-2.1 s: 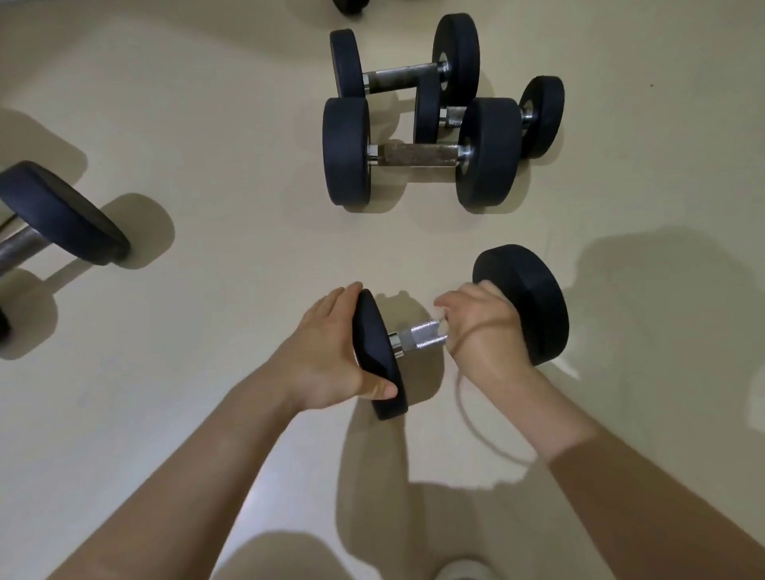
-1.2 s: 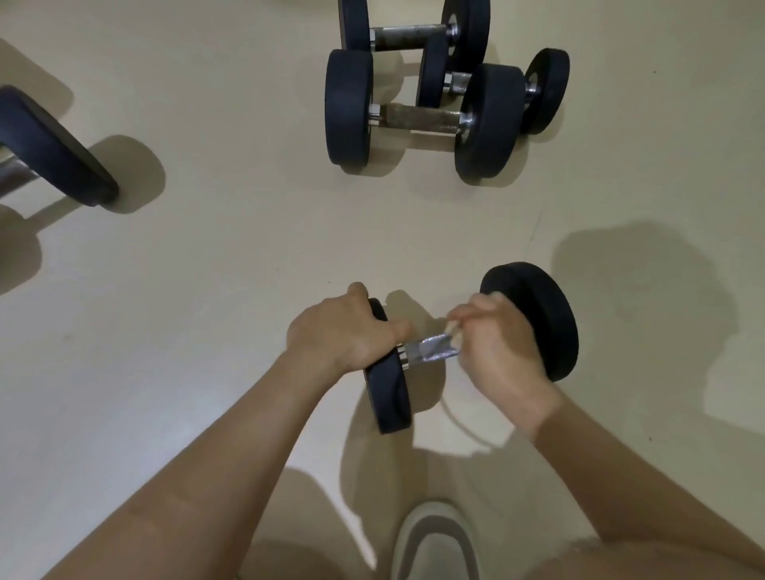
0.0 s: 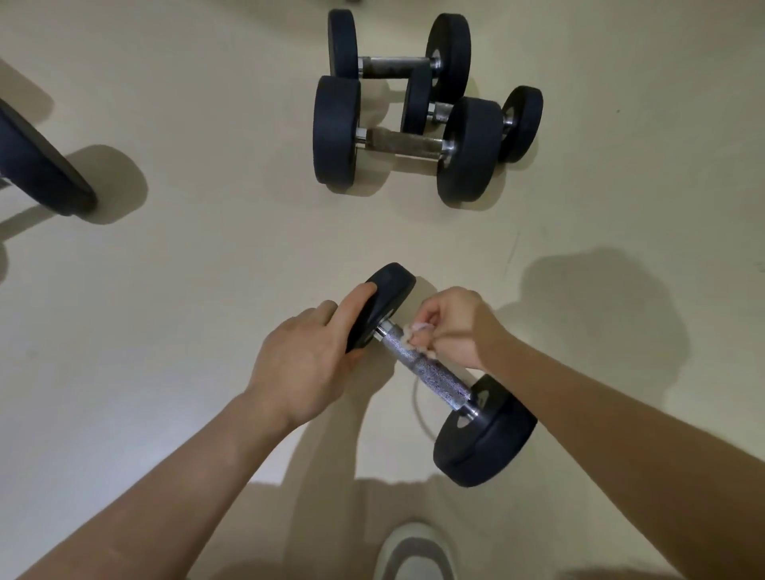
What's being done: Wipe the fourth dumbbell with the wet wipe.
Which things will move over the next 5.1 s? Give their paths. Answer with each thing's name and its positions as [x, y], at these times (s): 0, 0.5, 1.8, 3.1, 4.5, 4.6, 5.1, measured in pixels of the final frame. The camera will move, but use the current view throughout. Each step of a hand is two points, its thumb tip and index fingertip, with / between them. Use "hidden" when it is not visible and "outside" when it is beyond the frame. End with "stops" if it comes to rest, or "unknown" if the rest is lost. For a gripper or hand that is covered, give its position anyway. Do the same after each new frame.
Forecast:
black dumbbell with shiny chrome handle: [428, 370] [422, 370] [286, 319] [256, 315] [219, 314] stops
stained wet wipe: [418, 336] [421, 336] [235, 356] [233, 342] [218, 303] [234, 260] [227, 279]
left hand: [361, 344]/[366, 279] [368, 316]/[381, 260] [280, 405]/[218, 333] [217, 386]/[185, 311] [218, 288]/[209, 289] [237, 251]/[230, 258] [213, 271]/[212, 279]
right hand: [420, 346]/[421, 348] [419, 337]/[405, 332] [258, 348]/[241, 362] [257, 316]/[233, 321] [250, 239]/[249, 192] [257, 242]/[254, 195] [261, 243]/[258, 196]

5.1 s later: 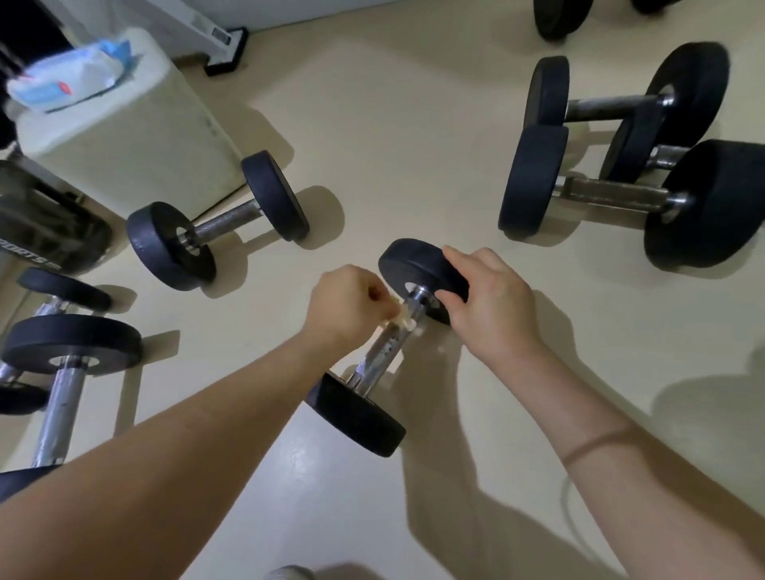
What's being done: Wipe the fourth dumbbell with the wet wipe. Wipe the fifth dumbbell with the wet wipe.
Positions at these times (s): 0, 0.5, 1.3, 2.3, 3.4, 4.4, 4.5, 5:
black dumbbell with shiny chrome handle: [386, 344] [380, 336] [350, 309] [299, 283] stops
large black dumbbell with thick heads: [614, 195] [614, 195] [614, 195] [614, 195] [614, 195] [612, 193] [613, 199] [594, 261]
stained wet wipe: [404, 319] hidden hidden [435, 180] [648, 226] [704, 177] [702, 180] [680, 214]
left hand: [393, 309]/[391, 317] [404, 301]/[403, 309] [334, 333]/[332, 326] [365, 210]/[373, 226] [547, 264]/[528, 264] [541, 203]/[566, 132] [537, 206]/[566, 140] [523, 294]/[533, 239]
right hand: [441, 290]/[447, 244] [426, 279]/[418, 228] [385, 257]/[367, 213] [513, 133]/[500, 136] [663, 191]/[655, 192] [718, 171]/[701, 152] [727, 160]/[702, 146] [673, 197]/[662, 181]

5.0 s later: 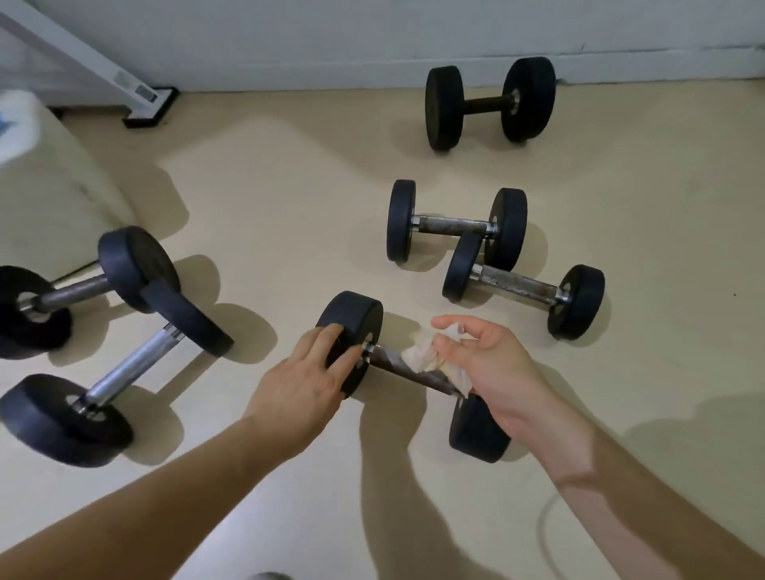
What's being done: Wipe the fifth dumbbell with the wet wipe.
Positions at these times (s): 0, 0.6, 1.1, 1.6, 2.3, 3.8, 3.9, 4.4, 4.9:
large black dumbbell with thick heads: [412, 368] [409, 388] [411, 383] [411, 378] [418, 376] [422, 345] [424, 344] [421, 357] [429, 331]
stained wet wipe: [438, 353] [370, 384] [367, 374] [371, 364] [388, 372] [411, 348] [400, 344] [417, 376] [416, 332]
left hand: [335, 400]/[348, 350] [336, 443]/[336, 400] [347, 402]/[335, 361] [336, 393]/[334, 336] [353, 359]/[346, 318] [373, 310]/[359, 271] [374, 311]/[360, 272] [361, 338]/[346, 293] [376, 327]/[365, 266]
right hand: [434, 337]/[427, 323] [372, 382]/[368, 374] [377, 360]/[374, 363] [384, 371]/[377, 373] [400, 357]/[393, 365] [411, 331]/[406, 335] [401, 324]/[396, 332] [423, 350]/[419, 357] [427, 330]/[420, 331]

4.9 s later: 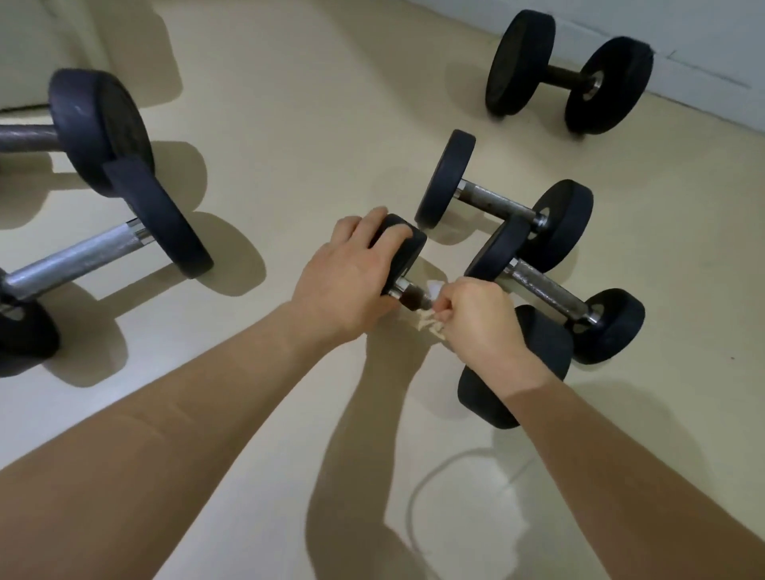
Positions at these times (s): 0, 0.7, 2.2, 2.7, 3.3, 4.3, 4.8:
large black dumbbell with thick heads: [446, 317] [456, 298] [483, 256] [491, 250] [483, 246] [503, 212] [505, 209]
stained wet wipe: [434, 315] [443, 303] [494, 254] [484, 236] [520, 247] [507, 214] hidden
left hand: [394, 298]/[404, 223] [404, 280]/[427, 201] [490, 247]/[493, 252] [468, 249]/[476, 247] [489, 281]/[504, 279] [488, 197]/[487, 206] [548, 228]/[546, 233]
right hand: [448, 316]/[439, 316] [461, 301]/[452, 296] [570, 218]/[562, 231] [582, 221]/[574, 248] [547, 243]/[560, 248] [577, 202]/[580, 207] [568, 211]/[583, 194]

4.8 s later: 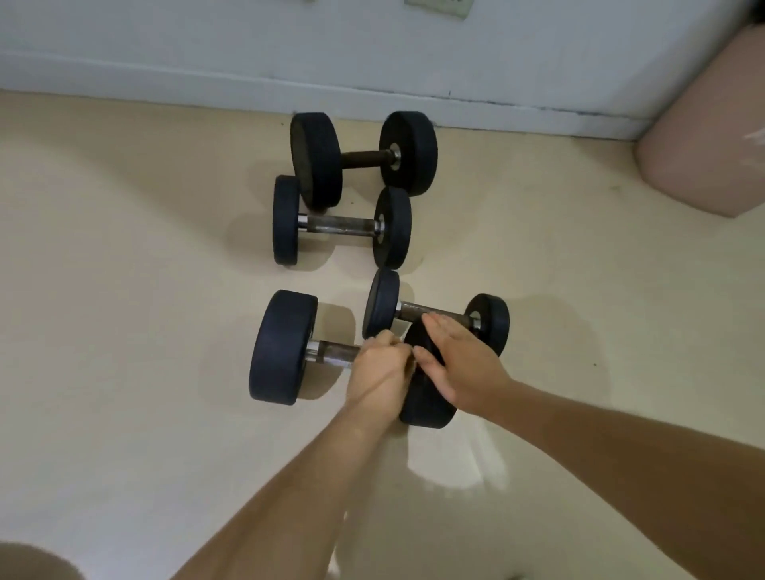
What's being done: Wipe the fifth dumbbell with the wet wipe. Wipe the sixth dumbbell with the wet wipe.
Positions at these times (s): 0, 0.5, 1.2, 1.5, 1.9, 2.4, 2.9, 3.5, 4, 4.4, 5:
large black dumbbell with thick heads: [356, 356] [354, 368] [348, 398] [352, 402] [334, 477] stops
stained wet wipe: hidden hidden [331, 400] [356, 403] [393, 388] [442, 323] [471, 288] [460, 283] [460, 278] [461, 280] [437, 286]
left hand: [406, 356]/[407, 356] [404, 364]/[406, 370] [324, 423]/[330, 410] [349, 406]/[350, 393] [384, 380]/[382, 378] [457, 289]/[442, 312] [444, 267]/[447, 277] [426, 285]/[426, 293] [455, 280]/[457, 277] [448, 272]/[450, 280] [495, 335]/[481, 321]
right hand: [415, 347]/[423, 312] [433, 402]/[425, 330] [436, 429]/[414, 373] [438, 409]/[421, 356] [461, 373]/[435, 356] [453, 331]/[455, 335] [497, 308]/[502, 293] [481, 274]/[487, 282] [456, 264]/[459, 265] [451, 297]/[439, 282] [435, 290]/[424, 286]

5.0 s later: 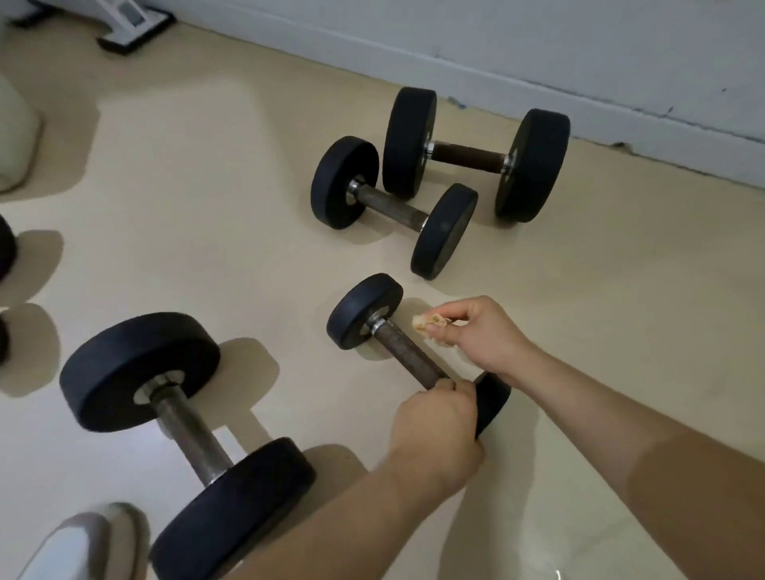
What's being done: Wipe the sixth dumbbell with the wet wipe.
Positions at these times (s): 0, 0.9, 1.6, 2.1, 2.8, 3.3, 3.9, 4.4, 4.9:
small black dumbbell: [412, 358] [388, 386] [371, 399] [390, 397] [405, 382] [433, 384] [430, 415] [447, 421] [470, 424]
stained wet wipe: [430, 324] [400, 423] [371, 409] [377, 359] [408, 410] [422, 355] [440, 375] [454, 398] [465, 444]
left hand: [461, 427]/[461, 398] [409, 497]/[417, 430] [382, 502]/[369, 445] [419, 483]/[407, 430] [431, 503]/[447, 447] [431, 470]/[483, 416] [448, 509]/[410, 457] [466, 535]/[433, 496] [467, 562]/[477, 517]
right hand: [423, 326]/[417, 315] [413, 411]/[390, 419] [369, 402]/[363, 398] [382, 369]/[375, 361] [411, 413]/[399, 415] [418, 359]/[415, 355] [444, 383]/[438, 370] [457, 401]/[447, 398] [471, 440]/[456, 434]

